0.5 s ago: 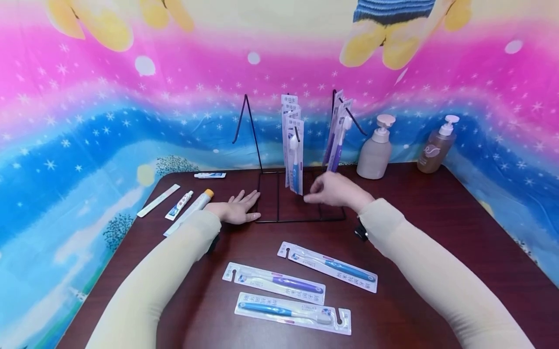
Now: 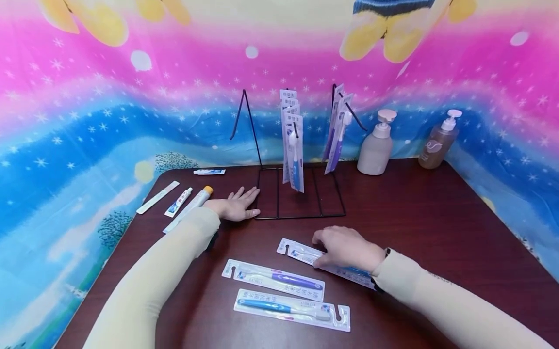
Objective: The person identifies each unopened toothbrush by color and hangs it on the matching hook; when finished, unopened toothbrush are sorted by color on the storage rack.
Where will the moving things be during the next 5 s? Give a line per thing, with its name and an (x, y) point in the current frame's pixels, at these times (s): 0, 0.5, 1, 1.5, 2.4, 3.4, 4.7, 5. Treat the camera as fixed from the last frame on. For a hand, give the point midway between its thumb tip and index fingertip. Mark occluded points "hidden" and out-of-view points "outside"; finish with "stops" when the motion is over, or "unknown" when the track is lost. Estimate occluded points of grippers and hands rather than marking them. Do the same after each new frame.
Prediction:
packaged blue toothbrush: (325, 262) (336, 261) (332, 219) (306, 182) (298, 164) stops
packaged purple toothbrush: (273, 279) (273, 279) (273, 279) (273, 279) (273, 279) (273, 279) (279, 274) (290, 265)
right hand: (310, 253) (328, 257) (322, 220) (296, 181) (288, 163) (291, 172) (269, 271) (282, 259)

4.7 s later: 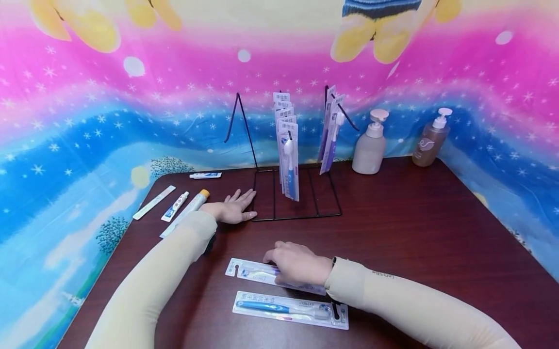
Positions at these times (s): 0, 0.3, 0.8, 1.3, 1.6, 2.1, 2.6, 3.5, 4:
packaged purple toothbrush: (276, 275) (287, 266) (300, 248) (342, 185) (362, 171) (357, 162) (346, 149) (341, 148) (341, 148)
right hand: (266, 272) (279, 260) (296, 248) (334, 189) (352, 171) (348, 163) (337, 150) (331, 149) (339, 180)

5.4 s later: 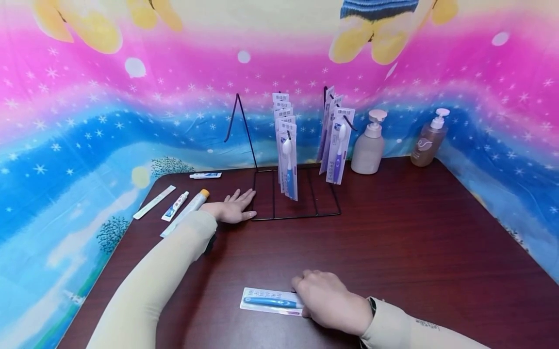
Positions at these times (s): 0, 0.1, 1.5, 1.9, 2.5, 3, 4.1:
packaged blue toothbrush: (297, 304) (301, 303) (325, 255) (327, 248) (330, 217) (297, 187) (291, 171)
right hand: (299, 303) (302, 302) (330, 259) (337, 253) (324, 202) (288, 165) (284, 157)

